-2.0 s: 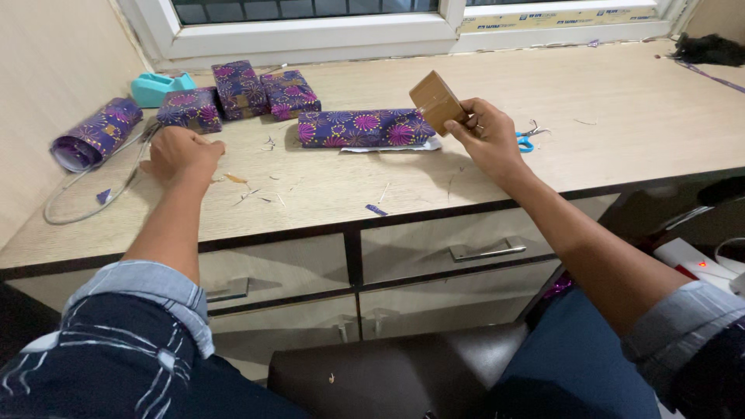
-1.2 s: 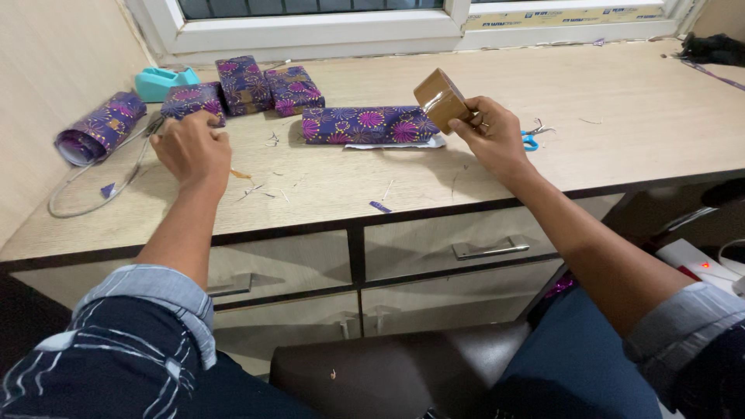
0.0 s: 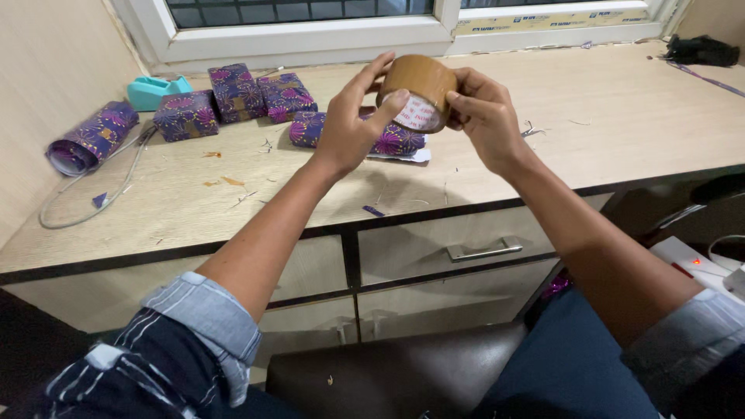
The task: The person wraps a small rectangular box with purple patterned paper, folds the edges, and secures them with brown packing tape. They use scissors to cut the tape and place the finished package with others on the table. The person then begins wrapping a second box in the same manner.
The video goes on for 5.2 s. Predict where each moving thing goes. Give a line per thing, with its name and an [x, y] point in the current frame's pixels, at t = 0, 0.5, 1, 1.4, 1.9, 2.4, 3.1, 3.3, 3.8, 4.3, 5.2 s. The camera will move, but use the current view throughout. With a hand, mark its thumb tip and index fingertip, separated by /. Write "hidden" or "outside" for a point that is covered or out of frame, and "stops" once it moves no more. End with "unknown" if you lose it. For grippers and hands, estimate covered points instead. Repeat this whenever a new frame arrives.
brown packing tape roll: [416, 94] [410, 98] [418, 97] [421, 104] [421, 105] [429, 86] [426, 97] [425, 100] [424, 103] [422, 110] [433, 113]
left hand: [405, 99]/[390, 55] [402, 93]/[401, 93] [408, 91]/[410, 98] [412, 102]/[405, 107] [406, 96]/[406, 107] [415, 77]/[410, 55] [417, 70]/[409, 69] [409, 76]/[404, 79] [416, 81]/[414, 73] [411, 70]/[403, 78] [430, 69]/[415, 68]
right hand: [454, 94]/[440, 85] [429, 103]/[432, 63] [432, 101]/[436, 61] [438, 109]/[435, 68] [437, 118]/[432, 65] [430, 127]/[463, 24] [417, 140]/[446, 25] [416, 143]/[443, 32] [424, 138]/[445, 35] [424, 137]/[437, 47] [441, 132]/[451, 55]

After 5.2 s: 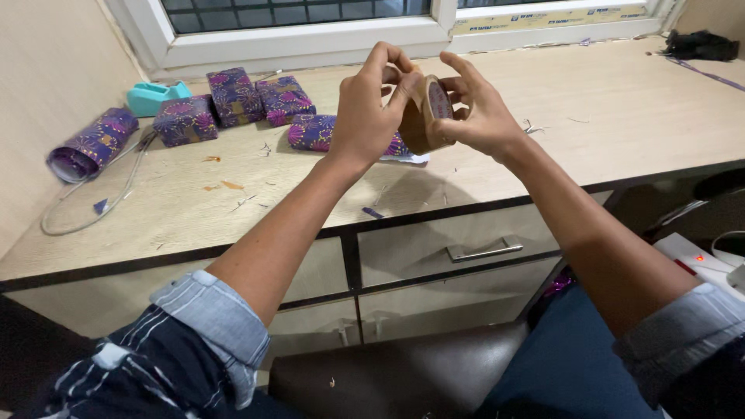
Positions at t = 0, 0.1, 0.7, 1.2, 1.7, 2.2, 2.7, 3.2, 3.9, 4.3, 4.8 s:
brown packing tape roll: [426, 114] [423, 119] [427, 140] [414, 150] [421, 152] [424, 147] [428, 155] [432, 156] [436, 158] [436, 150] [438, 148]
blue-handled scissors: [512, 139] [512, 139] [512, 139] [497, 138] [488, 137] [503, 146] [500, 141] [492, 128] [485, 127] [513, 144] [512, 146]
small cut piece of brown tape: hidden hidden hidden hidden hidden hidden hidden hidden [448, 102] [452, 83] [433, 69]
left hand: [421, 71]/[406, 69] [415, 72]/[404, 73] [409, 69]/[398, 71] [410, 79]/[399, 82] [423, 116]/[415, 81] [431, 105]/[428, 88] [438, 87]/[432, 83] [450, 80]/[441, 82] [455, 82]/[445, 85] [463, 154]/[452, 75] [468, 145]/[429, 65]
right hand: [435, 133]/[443, 56] [439, 132]/[437, 63] [442, 107]/[426, 97] [441, 111]/[431, 108] [486, 128]/[497, 132] [502, 154]/[519, 147] [508, 150]/[501, 135] [505, 142]/[487, 116] [506, 135]/[493, 122] [527, 146]/[527, 142] [477, 104]/[474, 135]

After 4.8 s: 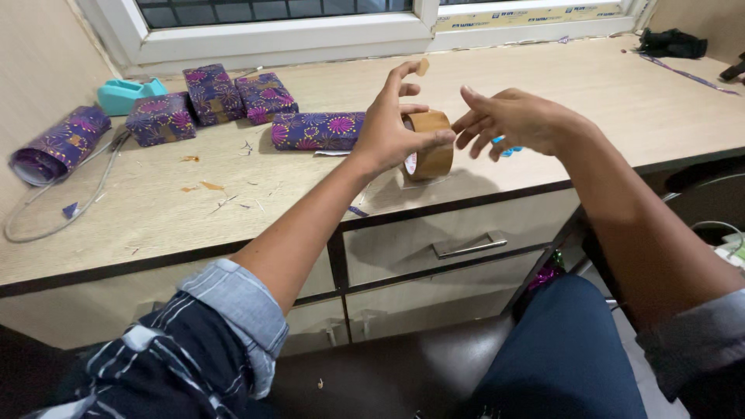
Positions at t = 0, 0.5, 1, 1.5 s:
brown packing tape roll: [427, 144] [488, 77] [493, 88] [498, 100]
small cut piece of brown tape: [421, 66] [368, 108] [354, 107] [350, 108]
left hand: [456, 142]/[418, 62] [373, 115]/[365, 111] [339, 109]/[344, 108] [336, 111]/[342, 113]
right hand: [465, 101]/[462, 131] [496, 96]/[493, 73] [457, 95]/[461, 88] [363, 108]/[365, 117]

